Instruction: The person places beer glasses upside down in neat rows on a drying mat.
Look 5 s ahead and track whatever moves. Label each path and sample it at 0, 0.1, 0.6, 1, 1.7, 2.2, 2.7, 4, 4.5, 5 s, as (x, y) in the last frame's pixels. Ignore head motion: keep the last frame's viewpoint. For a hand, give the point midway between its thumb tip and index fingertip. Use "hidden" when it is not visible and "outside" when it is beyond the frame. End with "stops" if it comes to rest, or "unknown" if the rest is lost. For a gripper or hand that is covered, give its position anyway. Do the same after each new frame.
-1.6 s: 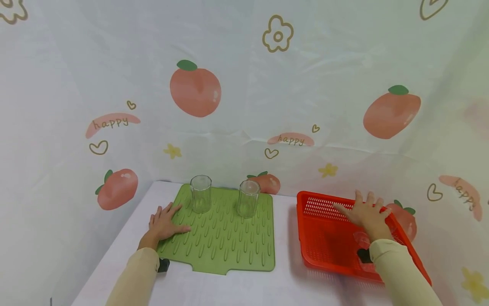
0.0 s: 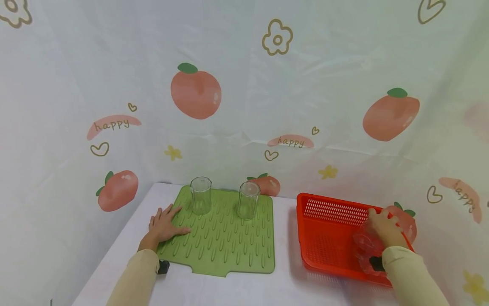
clear glass beer mug: (371, 237) (370, 236) (363, 224) (360, 217) (344, 203) (334, 196) (320, 195) (272, 201) (257, 207) (237, 213)
right hand: (373, 234) (372, 231) (360, 217) (357, 211) (345, 199) (338, 192) (326, 191) (283, 199) (266, 207) (246, 213)

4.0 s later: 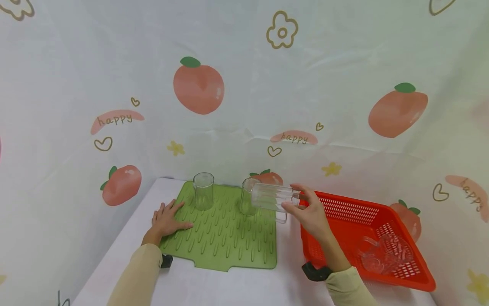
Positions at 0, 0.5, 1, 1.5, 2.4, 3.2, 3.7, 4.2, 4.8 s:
clear glass beer mug: (274, 197) (259, 202) (239, 208) (224, 216) (209, 219) (203, 219) (202, 219) (199, 221) (195, 223)
left hand: (184, 215) (183, 215) (184, 215) (185, 215) (174, 201) (184, 205) (188, 209) stops
right hand: (285, 196) (268, 203) (249, 209) (233, 217) (215, 219) (210, 220) (208, 221) (202, 227) (195, 229)

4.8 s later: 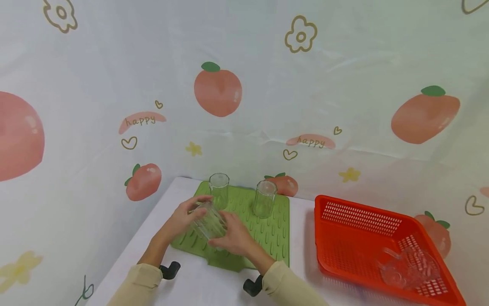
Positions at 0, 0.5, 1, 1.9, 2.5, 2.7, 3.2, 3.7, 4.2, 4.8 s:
left hand: (206, 206) (191, 195) (187, 210) stops
right hand: (209, 227) (212, 224) (208, 222) (206, 221) (207, 221) (206, 221) (210, 218) (216, 210) (231, 208) (270, 201)

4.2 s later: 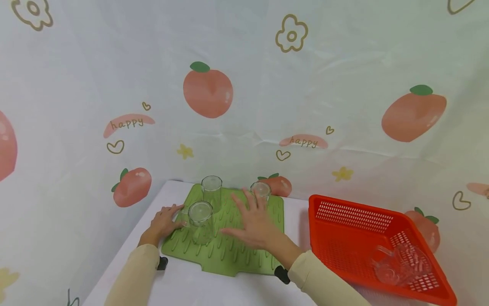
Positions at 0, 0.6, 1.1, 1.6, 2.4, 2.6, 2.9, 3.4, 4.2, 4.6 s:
clear glass beer mug: (400, 267) (400, 267) (400, 267) (400, 267) (400, 267) (400, 267) (400, 267) (398, 268) (380, 247) (370, 233)
right hand: (225, 212) (264, 203) (301, 201) (338, 210) (386, 235) (391, 241) (394, 253) (395, 260) (385, 244) (375, 230)

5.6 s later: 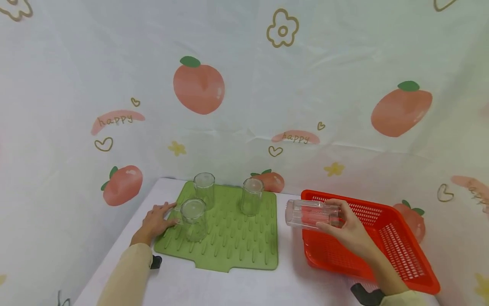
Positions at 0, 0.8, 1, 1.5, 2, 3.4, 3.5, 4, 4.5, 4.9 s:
clear glass beer mug: (313, 215) (280, 215) (273, 217) (257, 221) (251, 224) stops
left hand: (173, 213) (172, 213) (172, 213) (169, 207) (176, 187) (239, 222) (239, 223) (238, 221) (241, 221) (232, 204)
right hand: (321, 214) (287, 215) (279, 217) (262, 222) (256, 223) (256, 224) (256, 224) (255, 228) (241, 235) (245, 230)

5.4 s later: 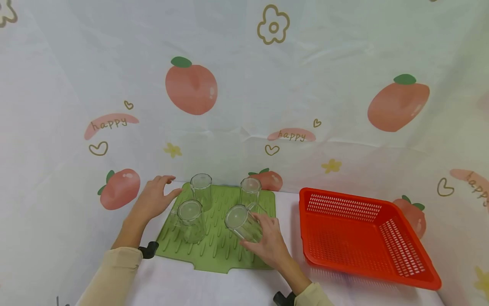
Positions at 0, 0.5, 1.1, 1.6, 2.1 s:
left hand: (174, 186) (166, 210) (168, 216) (168, 217) unknown

